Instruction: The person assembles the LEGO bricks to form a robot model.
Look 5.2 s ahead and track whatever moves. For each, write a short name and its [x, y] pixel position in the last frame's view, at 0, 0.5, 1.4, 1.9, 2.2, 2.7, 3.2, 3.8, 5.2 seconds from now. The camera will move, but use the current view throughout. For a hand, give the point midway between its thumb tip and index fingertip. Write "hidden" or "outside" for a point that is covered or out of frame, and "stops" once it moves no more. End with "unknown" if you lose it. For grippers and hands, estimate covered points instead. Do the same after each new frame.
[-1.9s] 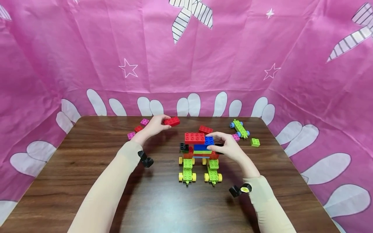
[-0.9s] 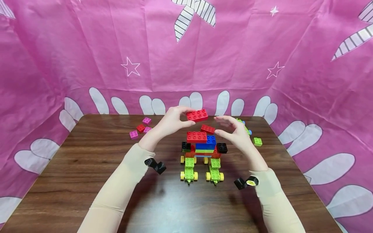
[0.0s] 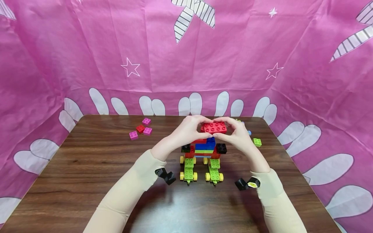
long red LEGO brick: [215, 127] [216, 130] [218, 134] stops
left hand: [217, 130] [217, 132] [216, 136] [216, 137] [215, 137] [215, 138] [214, 138] [214, 138] [205, 135]
right hand: [218, 128] [220, 131] [221, 136] [220, 137] [220, 137] [219, 138] [219, 138] [219, 139] [224, 138]

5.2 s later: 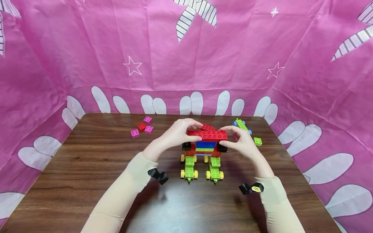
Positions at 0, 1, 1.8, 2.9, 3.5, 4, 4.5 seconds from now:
long red LEGO brick: [217, 135] [218, 136] [213, 136] [199, 135] [195, 135] stops
multicolored wheeled LEGO robot model: [203, 152] [204, 152] [200, 153] [187, 153] [184, 153] stops
left hand: [206, 134] [197, 137] [192, 136] [177, 135] [173, 135] stops
right hand: [225, 136] [228, 138] [223, 138] [209, 138] [206, 137] [214, 131] [216, 130]

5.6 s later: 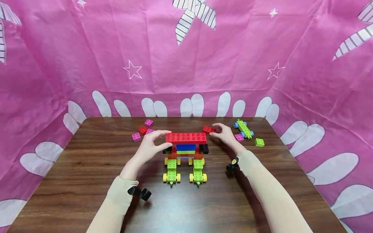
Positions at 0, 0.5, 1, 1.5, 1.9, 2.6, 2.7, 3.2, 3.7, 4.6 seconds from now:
long red LEGO brick: [209, 130] [209, 130] [209, 130] [209, 130] [211, 130] [212, 126] [210, 124] [202, 118] [193, 123] [187, 132]
left hand: [174, 139] [174, 139] [174, 139] [174, 139] [174, 139] [174, 139] [174, 139] [176, 138] [180, 136] [183, 138]
right hand: [215, 130] [214, 130] [214, 131] [214, 131] [216, 131] [217, 127] [215, 126] [207, 120] [198, 123] [190, 133]

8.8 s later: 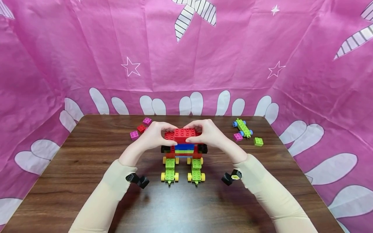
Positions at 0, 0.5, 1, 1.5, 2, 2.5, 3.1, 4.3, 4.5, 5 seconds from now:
left hand: [181, 137] [181, 137] [181, 137] [179, 132] [165, 123] [144, 124] [135, 130] [136, 136] stops

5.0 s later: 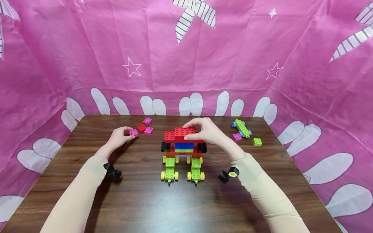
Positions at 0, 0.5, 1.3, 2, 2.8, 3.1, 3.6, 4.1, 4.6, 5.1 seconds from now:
small pink LEGO brick: [133, 133] [136, 128] [150, 125] [161, 131] [163, 133] stops
left hand: [135, 133] [138, 129] [155, 126] [165, 133] [167, 135] stops

